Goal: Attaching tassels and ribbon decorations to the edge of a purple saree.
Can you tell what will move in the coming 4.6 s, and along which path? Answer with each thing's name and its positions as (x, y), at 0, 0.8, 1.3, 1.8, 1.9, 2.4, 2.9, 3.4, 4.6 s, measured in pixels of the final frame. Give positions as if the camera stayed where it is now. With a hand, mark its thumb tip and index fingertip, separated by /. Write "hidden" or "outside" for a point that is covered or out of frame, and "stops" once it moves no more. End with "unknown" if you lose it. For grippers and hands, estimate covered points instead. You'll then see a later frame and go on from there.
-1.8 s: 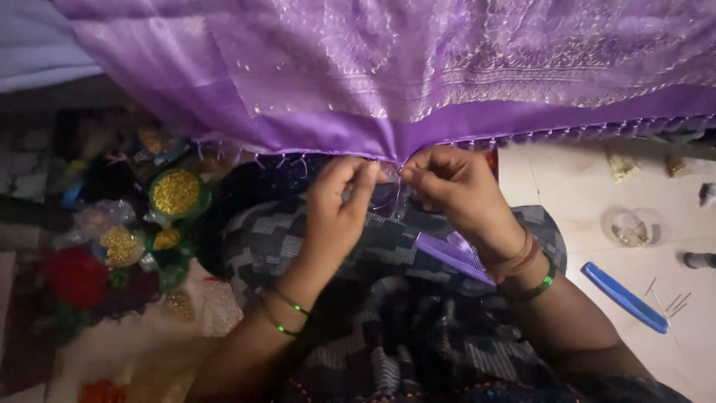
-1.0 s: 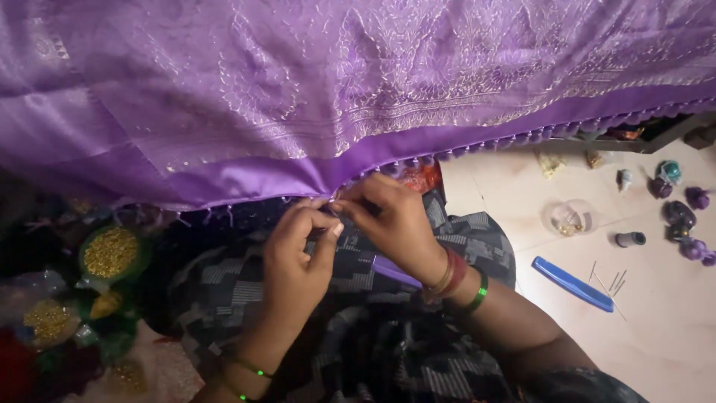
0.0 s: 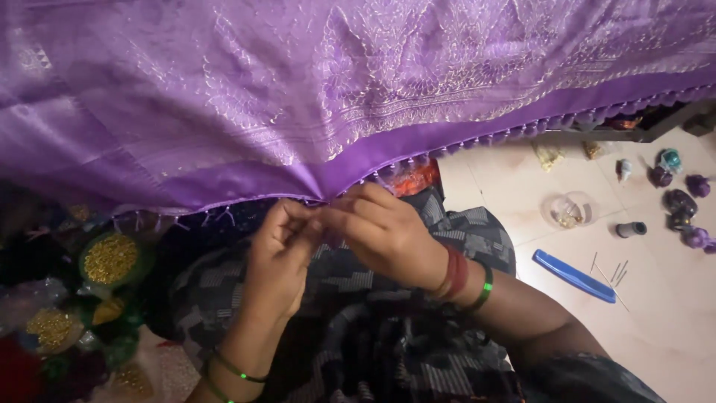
purple thread tassel: (321, 210) (333, 215) (345, 218) (336, 217) (335, 213) (345, 210) (346, 206) (334, 211) (344, 215)
left hand: (321, 221)/(317, 219) (335, 239)/(336, 231) (357, 243)/(351, 233) (323, 228)/(326, 218) (324, 222)/(321, 221) (330, 215)/(325, 216) (350, 225)/(348, 215) (333, 226)/(326, 223) (351, 229)/(345, 223)
right hand: (343, 227)/(320, 206) (357, 197)/(347, 194) (359, 227)/(356, 223) (357, 219)/(351, 210) (360, 220)/(346, 210) (379, 214)/(361, 203) (373, 221)/(358, 208) (353, 229)/(338, 211) (364, 226)/(360, 212)

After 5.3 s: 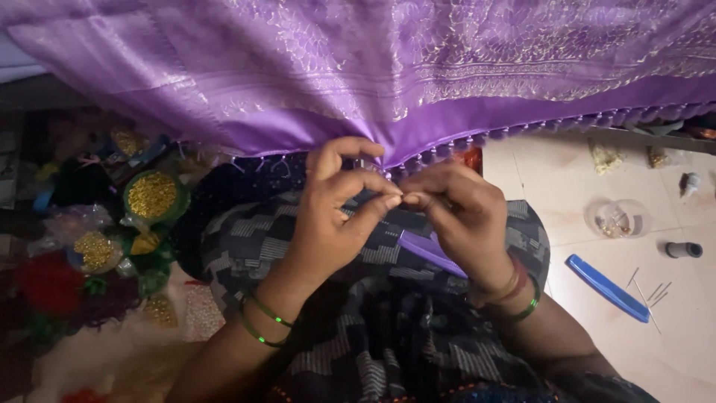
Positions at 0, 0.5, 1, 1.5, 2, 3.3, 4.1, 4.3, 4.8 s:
black-handled metal scissors: hidden hidden hidden hidden (501, 323) (446, 211) (480, 187) (462, 176) (442, 161)
purple thread tassel: (390, 184) (383, 199) (384, 177) (372, 175) (376, 164) (363, 163) (370, 148) stops
left hand: (398, 200)/(392, 193) (362, 178)/(361, 185) (376, 193)/(374, 188) (366, 186)/(363, 179) (372, 173)/(366, 170) (352, 168)/(350, 172) (370, 148)/(375, 147) (366, 153)/(373, 151) (370, 159)/(377, 155)
right hand: (408, 198)/(408, 185) (410, 189)/(418, 184) (398, 204)/(395, 194) (469, 296)/(455, 275) (529, 342)/(516, 342) (481, 273)/(484, 265) (500, 250)/(519, 225) (477, 233)/(498, 198) (462, 222)/(485, 180)

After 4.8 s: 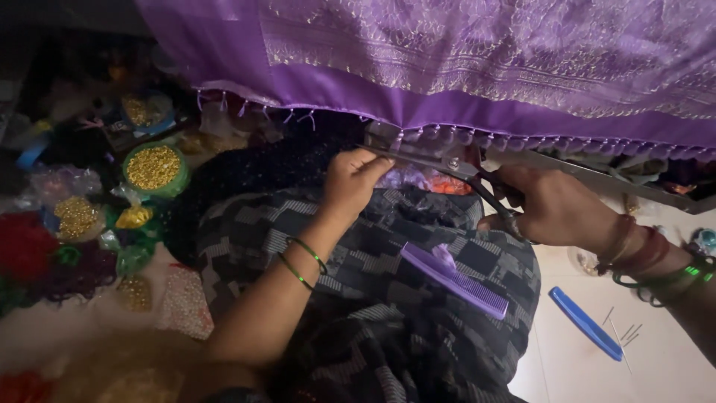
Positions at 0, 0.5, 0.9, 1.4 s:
black-handled metal scissors: (461, 169) (466, 177) (472, 193) hidden
left hand: (389, 160)/(396, 158) (390, 163)/(394, 159) (377, 163)/(378, 160) (322, 237)/(320, 230)
right hand: (476, 229)/(500, 193) (472, 237)/(498, 199) (482, 242)/(494, 218) (474, 339)/(458, 327)

